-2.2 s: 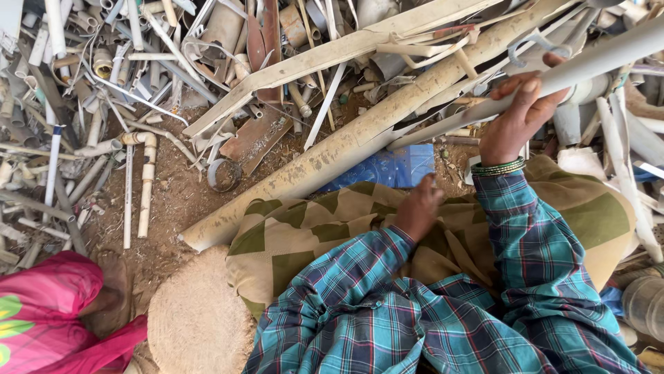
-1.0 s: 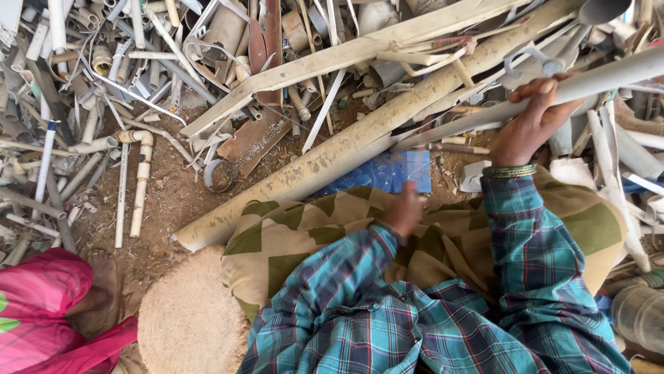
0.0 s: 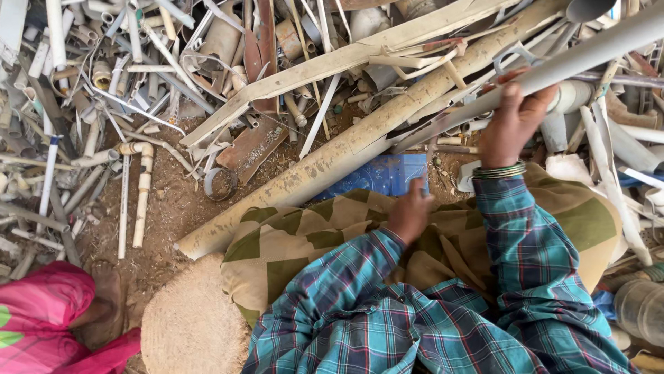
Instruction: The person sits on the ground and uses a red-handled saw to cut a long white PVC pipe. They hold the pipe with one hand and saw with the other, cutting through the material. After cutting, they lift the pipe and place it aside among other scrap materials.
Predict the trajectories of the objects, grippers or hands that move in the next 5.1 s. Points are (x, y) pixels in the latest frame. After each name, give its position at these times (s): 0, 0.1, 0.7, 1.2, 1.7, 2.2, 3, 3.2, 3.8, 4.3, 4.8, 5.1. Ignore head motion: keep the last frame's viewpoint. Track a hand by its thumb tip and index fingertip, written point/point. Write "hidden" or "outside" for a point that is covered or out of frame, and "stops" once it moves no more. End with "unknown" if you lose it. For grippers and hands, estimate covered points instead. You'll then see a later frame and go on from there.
long white PVC pipe: (539, 77) (527, 76) (534, 81) (564, 77) (551, 82) (557, 84) (537, 77) (532, 97) (569, 76) (576, 27) (574, 9) (603, 47)
red saw blade with handle: (428, 161) (443, 141) (423, 153) (396, 171) (390, 176) (395, 173) (444, 147) (402, 179) (425, 146) (417, 149) (416, 142) (389, 173)
left hand: (427, 199)/(418, 185) (437, 201)/(428, 185) (426, 196)/(414, 184) (406, 201)/(397, 191) (396, 202)/(389, 186) (402, 201)/(393, 190) (436, 204)/(427, 189) (414, 203)/(402, 192) (419, 205)/(414, 191) (416, 206)/(406, 193) (417, 199)/(402, 181) (399, 203)/(384, 190)
right hand: (515, 80)/(530, 68) (491, 86)/(510, 72) (495, 88)/(502, 77) (536, 94)/(520, 84) (532, 97)/(516, 82) (536, 98)/(522, 85) (509, 86)/(515, 76) (492, 86)/(495, 90) (511, 117)/(503, 103) (495, 101)/(494, 93) (466, 108)/(476, 98) (491, 105)/(497, 104)

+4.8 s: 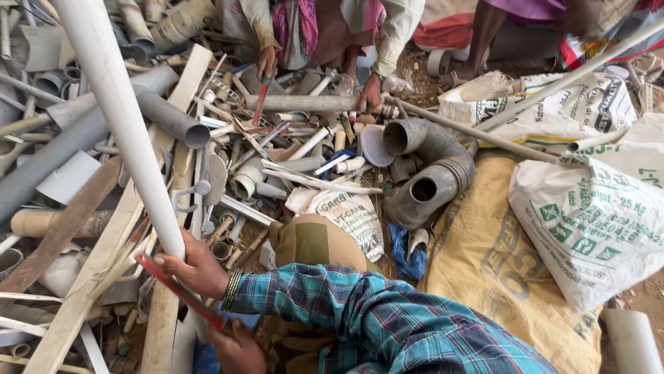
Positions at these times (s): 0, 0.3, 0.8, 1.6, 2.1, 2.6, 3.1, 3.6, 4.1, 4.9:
long white PVC pipe: (143, 166) (188, 162) (195, 168) (179, 179) (193, 190) (177, 199) (191, 193) (191, 208) (199, 188) (189, 198)
red saw blade with handle: (185, 295) (201, 333) (193, 333) (188, 291) (207, 262) (192, 256) (196, 254) (191, 268) (201, 250) (190, 319)
left hand: (236, 322)/(213, 326) (234, 339)/(215, 347) (234, 339)/(221, 347) (241, 318)/(222, 315) (250, 297)/(237, 295) (243, 295)/(229, 294) (247, 291)/(236, 293) (240, 296)/(228, 300) (250, 294)/(235, 290) (214, 323)/(198, 325)
right hand: (160, 260)/(162, 246) (177, 239)/(183, 232) (179, 234)/(186, 227) (175, 244)/(179, 237) (203, 204)/(184, 207) (171, 215)/(169, 207) (182, 208)/(174, 205) (162, 228)/(174, 220) (189, 198)/(185, 199) (182, 211)/(175, 216)

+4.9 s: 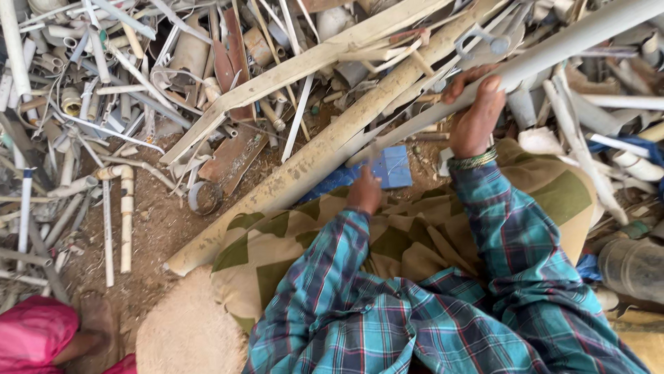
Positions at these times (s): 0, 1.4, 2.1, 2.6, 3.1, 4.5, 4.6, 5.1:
long white PVC pipe: (514, 71) (538, 61) (486, 11) (364, 111) (140, 150) (153, 227) (151, 231) (159, 210)
red saw blade with handle: (371, 156) (369, 144) (418, 121) (399, 132) (385, 139) (321, 133) (323, 115) (285, 129)
left hand: (381, 176)/(371, 166) (380, 176)/(371, 170) (424, 187)/(420, 151) (384, 80)/(378, 87) (149, 111)/(126, 105) (106, 238)/(120, 210) (110, 232)/(123, 207) (240, 148)/(238, 131)
right hand: (497, 78)/(476, 75) (487, 84)/(485, 76) (419, 112)/(441, 80) (359, 146)/(362, 105) (387, 99)/(381, 107) (326, 150)/(327, 130) (330, 150)/(328, 137) (313, 163)/(310, 152)

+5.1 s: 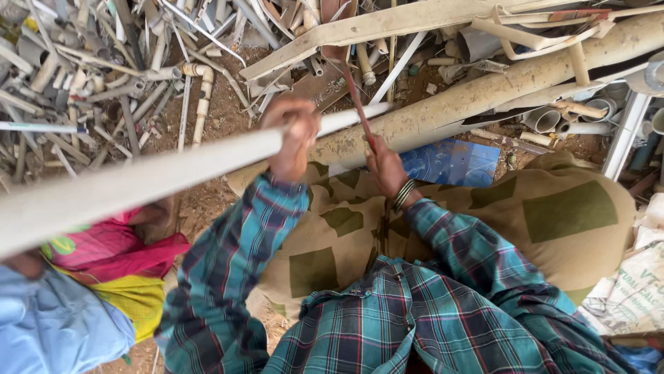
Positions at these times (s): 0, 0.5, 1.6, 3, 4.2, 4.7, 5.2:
long white PVC pipe: (218, 158) (207, 132) (205, 96) (267, 81) (281, 79) (294, 75) (291, 77)
red saw blade with handle: (359, 109) (349, 109) (347, 118) (340, 131) (337, 119) (352, 126) (360, 149)
left hand: (304, 123)/(309, 105) (268, 98)/(271, 91) (255, 76)/(247, 74) (293, 85)/(277, 78) (305, 91)/(289, 79) (315, 91)/(296, 76) (315, 89)/(288, 71)
right hand: (374, 152)/(375, 140) (360, 150)/(357, 140) (354, 148)/(353, 134) (339, 169)/(339, 155) (337, 170)/(340, 153) (342, 167)/(351, 150) (346, 177)/(352, 161)

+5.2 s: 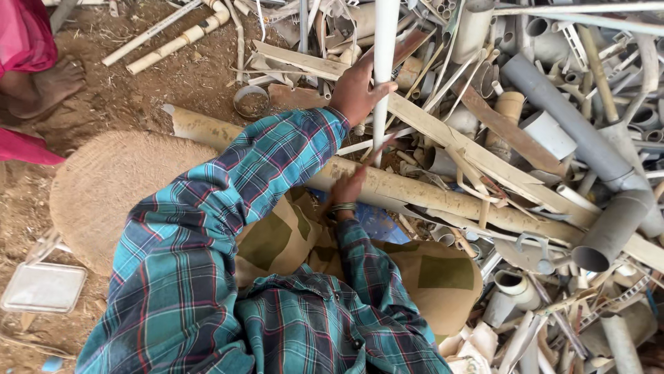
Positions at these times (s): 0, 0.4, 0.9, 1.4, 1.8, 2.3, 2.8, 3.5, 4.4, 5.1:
long white PVC pipe: (383, 62) (384, 60) (377, 63) (382, 58) (386, 59) (382, 59) (384, 59) (383, 62) (402, 59) (413, 57)
red saw blade with handle: (371, 157) (374, 143) (370, 163) (370, 169) (371, 169) (373, 167) (379, 147) (374, 165) (373, 172) (399, 126)
left hand: (392, 87)/(384, 56) (388, 85)/(378, 46) (384, 81)/(376, 49) (390, 83)/(382, 48) (392, 84)/(385, 49) (390, 82)/(382, 45) (391, 78)/(383, 45) (398, 91)/(387, 53) (402, 96)/(397, 61) (418, 98)/(404, 59)
right hand: (345, 170)/(357, 161) (341, 164)/(355, 158) (344, 170)/(358, 164) (350, 169)/(360, 165) (352, 170)/(361, 164) (350, 169)/(359, 163) (351, 164)/(360, 159) (349, 175)/(366, 164) (357, 169)/(371, 160) (361, 160)/(378, 146)

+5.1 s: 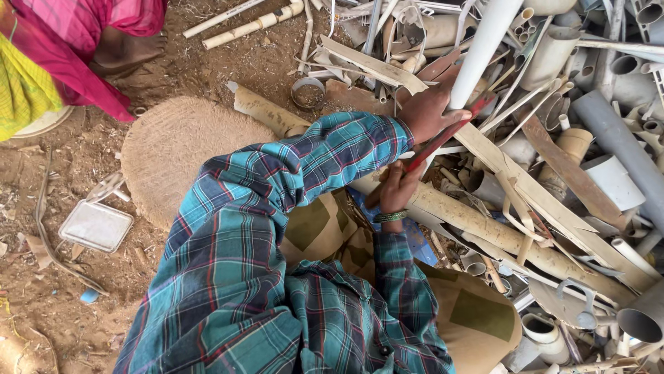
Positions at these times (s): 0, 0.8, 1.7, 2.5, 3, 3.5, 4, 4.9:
long white PVC pipe: (470, 73) (462, 73) (479, 79) (460, 78) (477, 80) (449, 77) (436, 75) (437, 73)
red saw blade with handle: (441, 140) (434, 150) (440, 151) (430, 156) (434, 148) (417, 154) (397, 177) (398, 180)
left hand: (469, 115)/(460, 74) (467, 106)/(464, 70) (470, 121)/(472, 81) (463, 111)/(464, 75) (469, 116)/(473, 70) (456, 106)/(450, 67) (444, 101)/(443, 69) (449, 101)/(447, 54)
right hand: (397, 168)/(416, 157) (397, 173)/(407, 168) (397, 175)/(412, 167) (394, 177)/(400, 173) (394, 172)/(406, 166) (383, 172)/(391, 169) (377, 176)/(389, 168) (376, 176)/(389, 170)

